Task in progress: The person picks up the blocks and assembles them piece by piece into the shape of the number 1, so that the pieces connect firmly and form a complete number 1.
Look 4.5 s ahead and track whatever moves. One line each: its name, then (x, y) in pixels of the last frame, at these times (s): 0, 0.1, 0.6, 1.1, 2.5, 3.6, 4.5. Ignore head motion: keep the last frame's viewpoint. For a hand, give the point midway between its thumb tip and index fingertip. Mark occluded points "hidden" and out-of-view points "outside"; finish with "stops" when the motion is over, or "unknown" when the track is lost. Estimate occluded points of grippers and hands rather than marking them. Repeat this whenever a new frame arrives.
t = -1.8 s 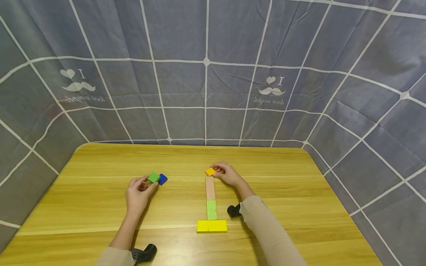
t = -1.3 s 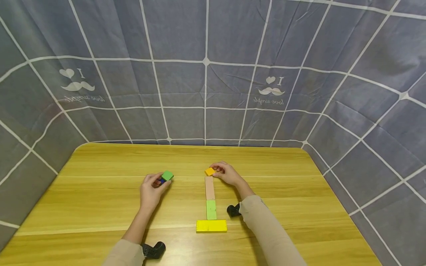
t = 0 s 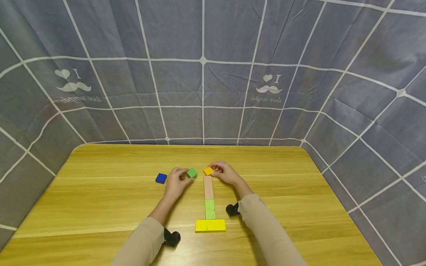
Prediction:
small green square block: (192, 173) (193, 173) (198, 172) stops
left hand: (189, 175) (190, 175) (196, 174) (197, 175) (199, 175) (197, 174) (178, 171)

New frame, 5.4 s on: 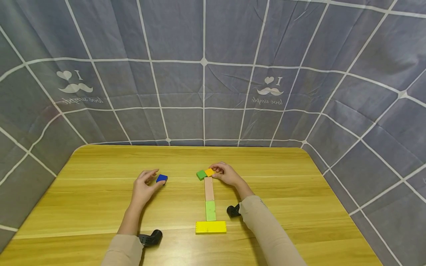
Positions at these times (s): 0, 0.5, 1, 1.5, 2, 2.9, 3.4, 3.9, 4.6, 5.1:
blue square block: (162, 179) (162, 179) (161, 179) (161, 180) (161, 180) (163, 178) (171, 178) (179, 177) (190, 178) (194, 178)
left hand: (159, 176) (159, 178) (159, 179) (157, 179) (157, 180) (159, 180) (168, 178) (176, 178) (187, 180) (192, 181)

